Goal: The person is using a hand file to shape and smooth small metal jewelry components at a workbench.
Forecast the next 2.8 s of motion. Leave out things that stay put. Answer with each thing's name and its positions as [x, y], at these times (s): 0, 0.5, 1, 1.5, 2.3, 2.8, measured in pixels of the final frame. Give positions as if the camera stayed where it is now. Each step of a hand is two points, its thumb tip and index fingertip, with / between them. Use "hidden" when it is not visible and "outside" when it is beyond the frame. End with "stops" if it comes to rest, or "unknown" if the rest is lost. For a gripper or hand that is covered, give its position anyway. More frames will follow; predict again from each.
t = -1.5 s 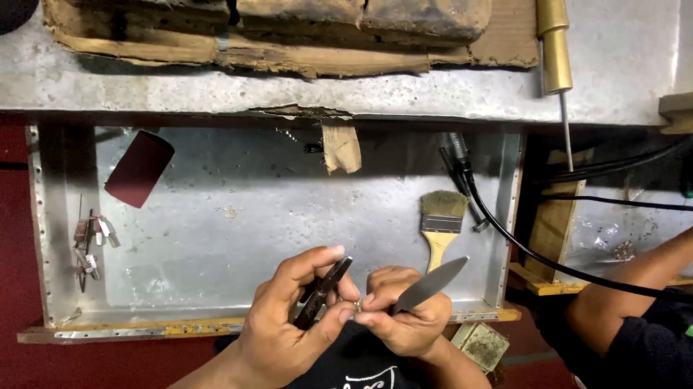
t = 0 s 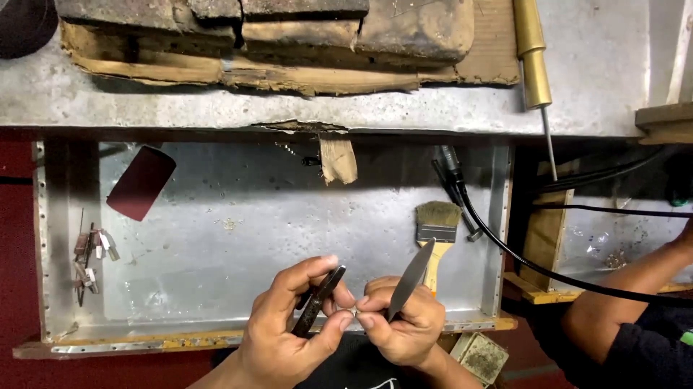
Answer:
flat metal hand file: [410, 280] [402, 264] [382, 254] [416, 205] [414, 210] [398, 209]
dark metal pliers: [318, 299] [323, 291] [309, 292] [229, 287] [216, 189] [234, 183]
small metal jewelry piece: [354, 311] [353, 308] [340, 297] hidden hidden hidden
left hand: [349, 315]/[332, 259] [346, 311]/[342, 253] [337, 305]/[321, 257] [240, 303]/[235, 254] [217, 203]/[207, 192] [212, 203]/[223, 188]
right hand: [362, 314]/[362, 303] [363, 307]/[361, 301] [358, 298]/[354, 291] [382, 260]/[376, 252] [382, 265]/[376, 254] [375, 265]/[370, 253]

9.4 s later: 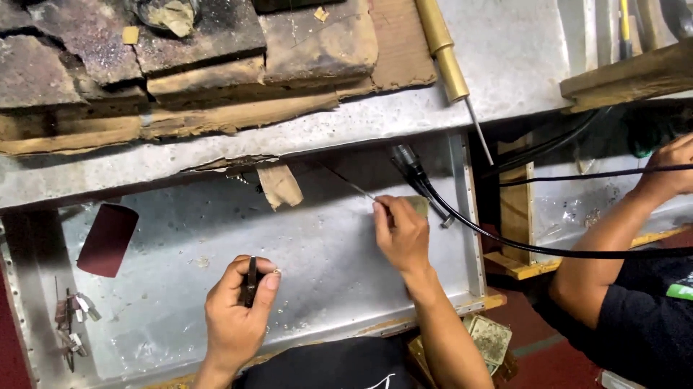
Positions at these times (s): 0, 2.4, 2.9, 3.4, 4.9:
flat metal hand file: [360, 190] hidden hidden [355, 267] [408, 187]
dark metal pliers: [250, 283] [252, 295] [269, 290] [288, 309] [260, 313]
small metal jewelry piece: [277, 271] [279, 284] [293, 285] [320, 302] [293, 320]
left hand: [272, 278]/[272, 273] [270, 284]/[275, 281] [284, 285]/[287, 282] [311, 304]/[311, 295] [288, 318]/[292, 317]

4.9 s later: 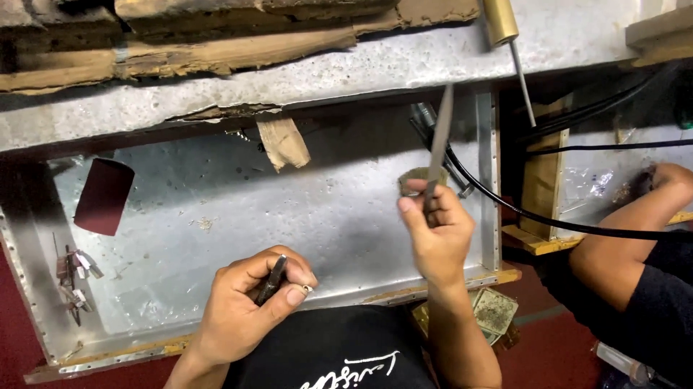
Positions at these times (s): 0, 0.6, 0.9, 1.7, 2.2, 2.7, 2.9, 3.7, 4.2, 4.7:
flat metal hand file: [439, 148] [492, 157] [378, 250] [361, 236] [325, 242] [434, 146] [490, 151] [322, 217] [418, 182] [380, 201]
dark metal pliers: [272, 280] [248, 260] [277, 278] [295, 294] [305, 283] [245, 284] [247, 278] [267, 283] [258, 273] [257, 276]
small metal jewelry piece: [307, 289] [282, 253] [315, 269] [331, 291] [335, 278] [286, 280] [287, 273] [307, 284] [296, 271] [296, 270]
left hand: [302, 287]/[306, 285] [277, 257]/[277, 253] [310, 272]/[311, 266] [324, 292]/[327, 281] [333, 283]/[331, 272] [282, 280]/[283, 280] [281, 274]/[282, 275] [302, 285]/[302, 283] [290, 272]/[289, 274] [291, 273]/[294, 274]
right hand: [401, 201]/[407, 187] [456, 198]/[442, 196] [355, 265]/[352, 255] [338, 261]/[342, 250] [328, 273]/[339, 215] [420, 196]/[423, 174] [461, 187]/[453, 176] [306, 268]/[313, 234] [377, 225]/[390, 208] [340, 244]/[365, 229]

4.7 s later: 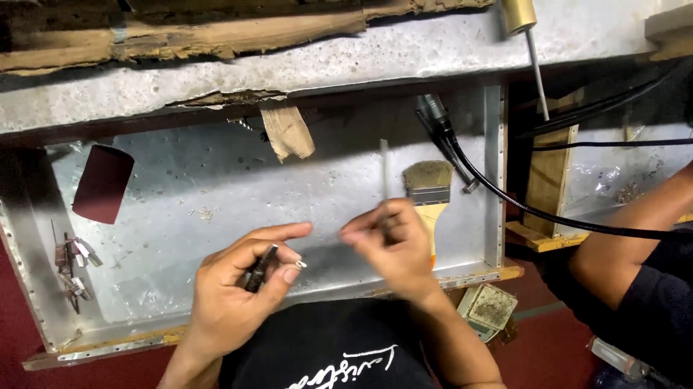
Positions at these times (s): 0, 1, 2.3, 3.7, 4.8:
flat metal hand file: [386, 194] [349, 250] [375, 248] [365, 235] [369, 208]
dark metal pliers: [260, 269] [279, 267] [289, 297] [287, 298] [298, 277]
small metal jewelry piece: [300, 264] [317, 263] [331, 284] [328, 281] [344, 242]
left hand: [294, 266]/[297, 268] [310, 262]/[313, 259] [326, 290]/[324, 281] [325, 288]/[322, 278] [296, 292]/[323, 235]
right hand: [344, 237]/[370, 223] [347, 259]/[351, 254] [339, 279]/[335, 274] [336, 274]/[331, 269] [350, 241]/[348, 238]

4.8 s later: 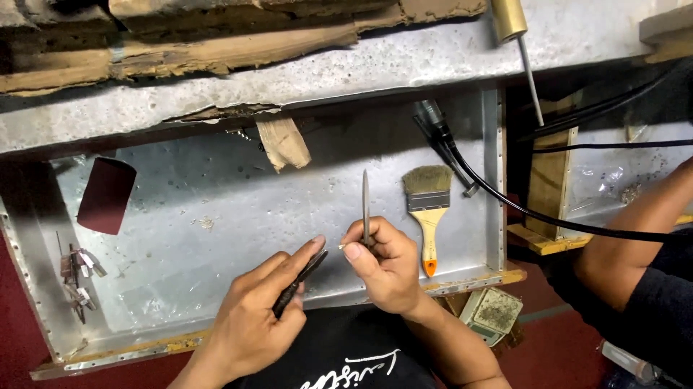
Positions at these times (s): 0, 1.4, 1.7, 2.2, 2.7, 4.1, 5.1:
flat metal hand file: [366, 213] [347, 187] [335, 191] [320, 191] [318, 184] [326, 191] [319, 182]
dark metal pliers: [297, 283] [257, 218] [239, 190] stops
small metal jewelry piece: [342, 247] [284, 179] [291, 162] [295, 161] stops
left hand: [295, 298]/[321, 241] [261, 215]/[267, 176] [244, 190]/[279, 160] [233, 180]/[288, 157] [234, 182]/[286, 156] [231, 183]/[287, 153] [226, 183]/[285, 152]
right hand: [348, 247]/[346, 243] [360, 223]/[347, 212] [353, 234]/[346, 203] [345, 231]/[338, 198] [343, 229]/[340, 197] [352, 239]/[349, 205] [348, 232]/[343, 200]

